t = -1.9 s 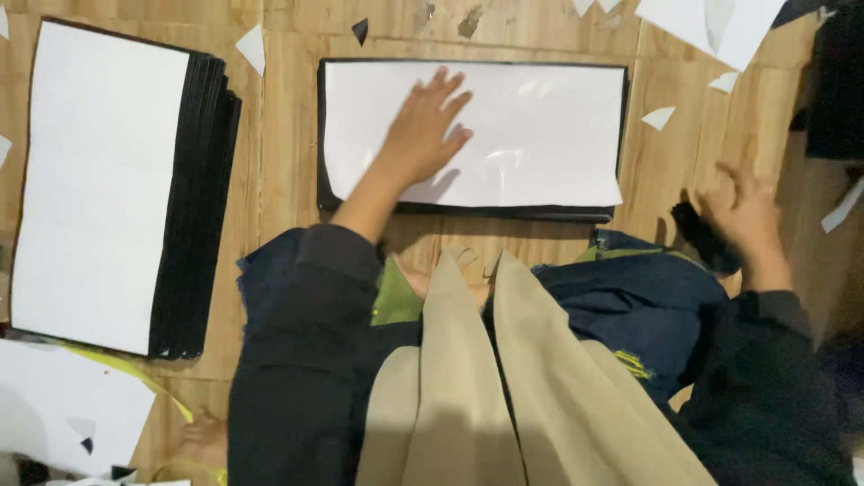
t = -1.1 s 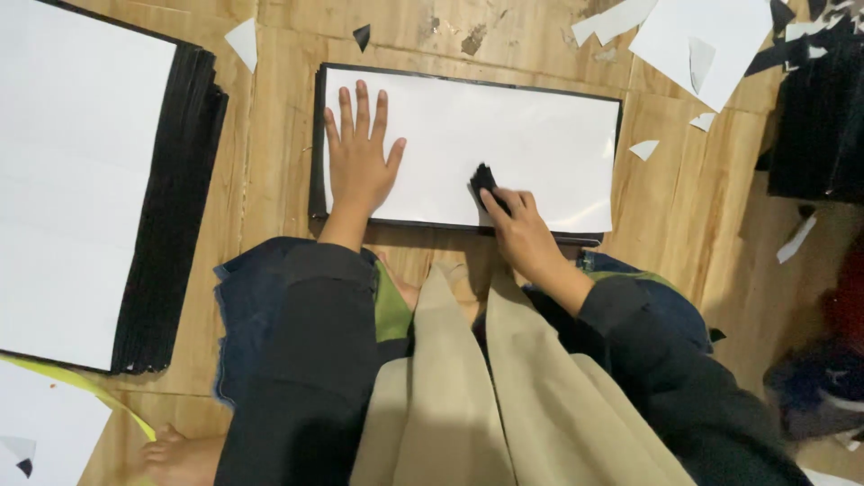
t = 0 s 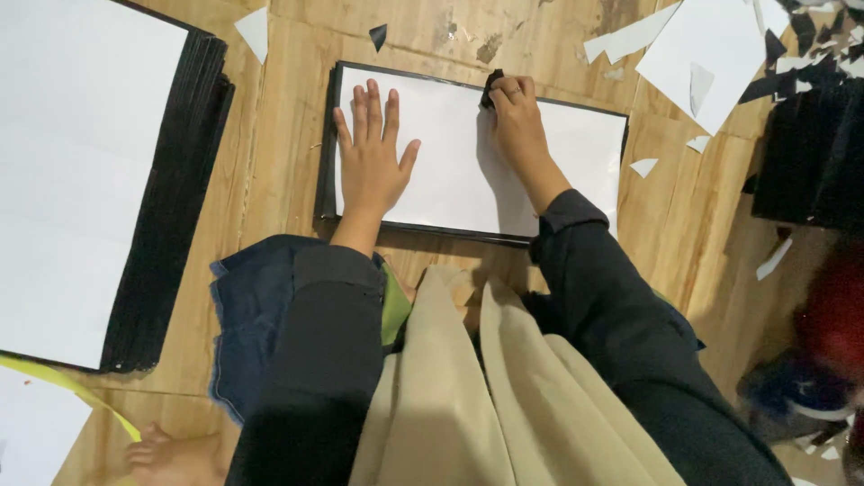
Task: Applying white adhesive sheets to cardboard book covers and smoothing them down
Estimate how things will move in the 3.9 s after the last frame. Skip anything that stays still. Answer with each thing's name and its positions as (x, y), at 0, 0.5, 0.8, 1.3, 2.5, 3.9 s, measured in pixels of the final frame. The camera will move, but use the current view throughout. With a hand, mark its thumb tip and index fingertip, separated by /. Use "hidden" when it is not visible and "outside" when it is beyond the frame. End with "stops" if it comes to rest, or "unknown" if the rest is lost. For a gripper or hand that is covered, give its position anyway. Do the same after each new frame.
small black cloth: (493, 88) (463, 202) (461, 89) (488, 127) hidden (604, 118)
left hand: (419, 142)/(392, 94) (421, 139)/(393, 91) (417, 137)/(390, 90) (363, 135)/(340, 92) (276, 142)/(282, 106) (413, 157)/(400, 112)
right hand: (498, 113)/(492, 105) (469, 220)/(462, 208) (465, 116)/(458, 106) (496, 157)/(485, 127) (374, 138)/(344, 112) (587, 151)/(594, 117)

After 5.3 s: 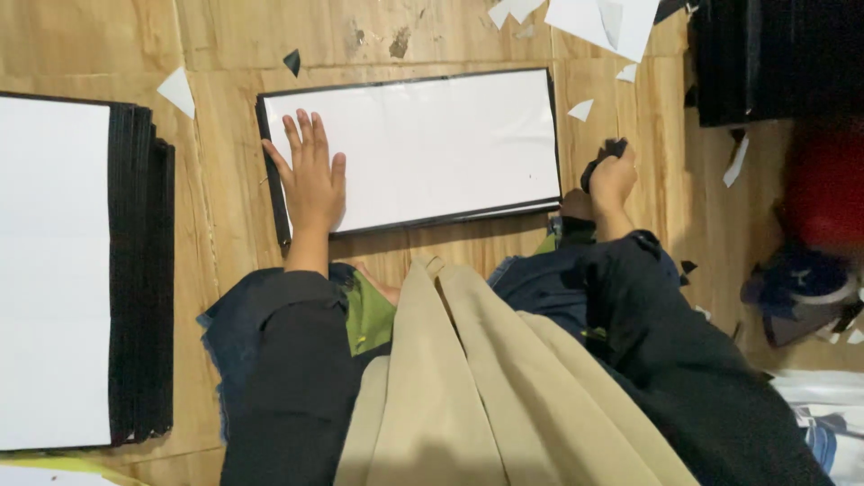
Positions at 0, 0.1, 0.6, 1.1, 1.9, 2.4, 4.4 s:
small black cloth: (605, 159) (589, 113) (461, 185) (596, 117) (307, 172) (416, 107) (637, 224)
left hand: (343, 154)/(317, 117) (345, 154)/(316, 117) (340, 151)/(312, 114) (350, 150)/(319, 113) (250, 180)/(231, 158) (285, 170)/(270, 138) (231, 190)/(241, 178)
right hand: (605, 159)/(618, 148) (567, 129)/(596, 102) (456, 148)/(456, 111) (597, 132)/(598, 107) (275, 160)/(245, 135) (407, 107)/(399, 70) unknown

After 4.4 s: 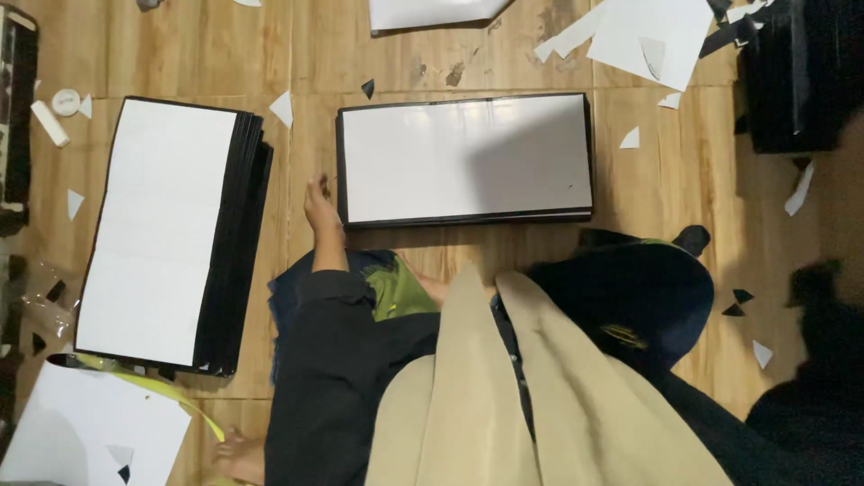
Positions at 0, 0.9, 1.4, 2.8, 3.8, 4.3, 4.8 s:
glossy white adhesive sheet: (435, 12) (435, 12) (435, 12) (507, 42) (458, 35) (523, 85) (471, 113)
left hand: (311, 177)/(321, 170) (359, 175)/(344, 143) (391, 84)/(393, 61) (521, 44)/(526, 64) (287, 59)/(225, 44) (207, 94)/(149, 81) (292, 129)/(259, 128)

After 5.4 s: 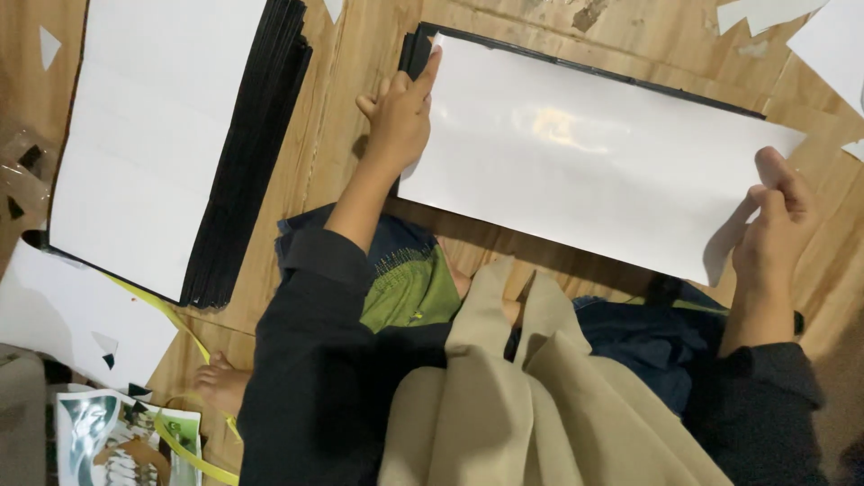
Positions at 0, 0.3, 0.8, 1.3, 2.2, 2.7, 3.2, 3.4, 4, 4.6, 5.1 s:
small black cloth: (797, 323) (797, 323) (797, 323) (797, 323) (797, 323) (797, 323) (797, 323) (797, 323) (797, 323) (796, 330) (603, 97)
glossy white adhesive sheet: (591, 159) (585, 148) (580, 142) (572, 148) (564, 151) (561, 152) (567, 151) (563, 151) (553, 142) stops
left hand: (419, 95)/(438, 52) (411, 92)/(432, 42) (406, 88)/(426, 36) (409, 92)/(428, 36) (400, 91)/(428, 43) (399, 95)/(429, 45) (418, 97)/(418, 29) (446, 87)/(472, 45) (635, 139)/(651, 93) (503, 126)/(492, 71) (490, 121)/(492, 70)
right hand: (759, 193)/(766, 157) (753, 180)/(756, 144) (750, 176)/(751, 144) (730, 177)/(739, 151) (732, 173)/(746, 129) (734, 176)/(738, 132) (729, 160)/(768, 132) (638, 150)/(671, 105) (686, 141)/(716, 102) (768, 326)/(803, 320) (579, 118)/(582, 71)

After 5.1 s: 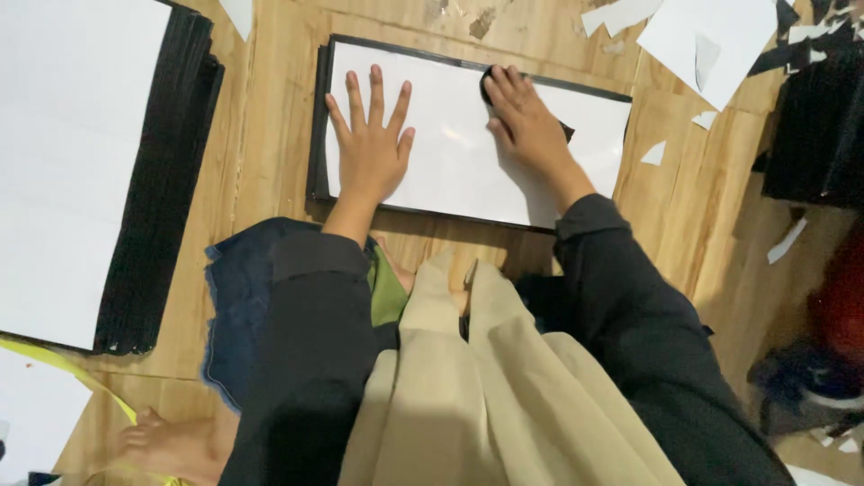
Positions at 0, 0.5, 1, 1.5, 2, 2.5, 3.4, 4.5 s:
small black cloth: (506, 97) (461, 203) (510, 99) (525, 157) (611, 151) (600, 174) (408, 166) (390, 97)
left hand: (413, 127)/(408, 81) (412, 131)/(408, 85) (411, 130)/(408, 85) (416, 131)/(413, 85) (411, 132)/(411, 89) (381, 130)/(370, 81) (336, 111)/(319, 75) (323, 111)/(314, 83)
right hand: (490, 118)/(486, 78) (493, 214)/(466, 202) (528, 109)/(520, 110) (498, 170)/(499, 143) (586, 164)/(610, 135) (569, 188)/(599, 160) (454, 199)/(400, 177) (413, 119)/(391, 81)

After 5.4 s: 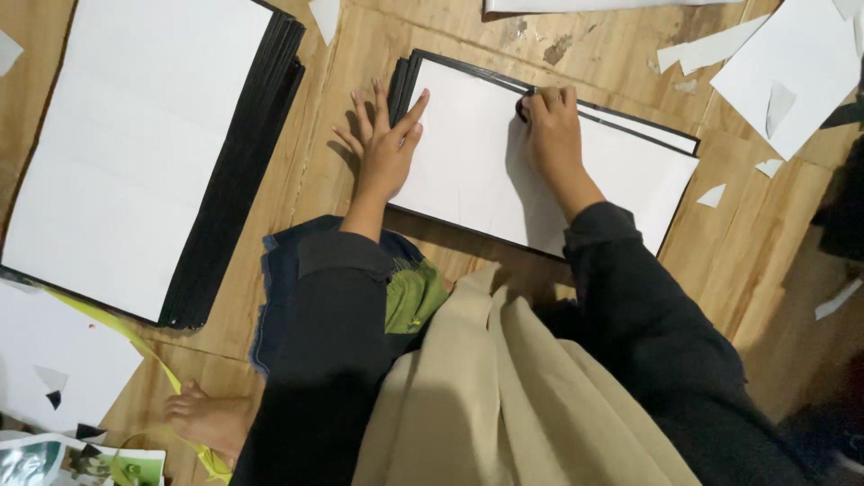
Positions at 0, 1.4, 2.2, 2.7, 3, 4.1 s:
small black cloth: (525, 107) (580, 155) (445, 131) (413, 110) (416, 60) (591, 120)
left hand: (420, 124)/(425, 93) (420, 120)/(423, 92) (372, 112)/(345, 84) (369, 111)/(345, 82) (379, 117)/(349, 85) (400, 117)/(387, 82)
right hand: (538, 109)/(529, 107) (586, 161)/(587, 161) (457, 160)/(442, 136) (432, 123)/(405, 107) (432, 90)/(403, 66) (590, 150)/(598, 111)

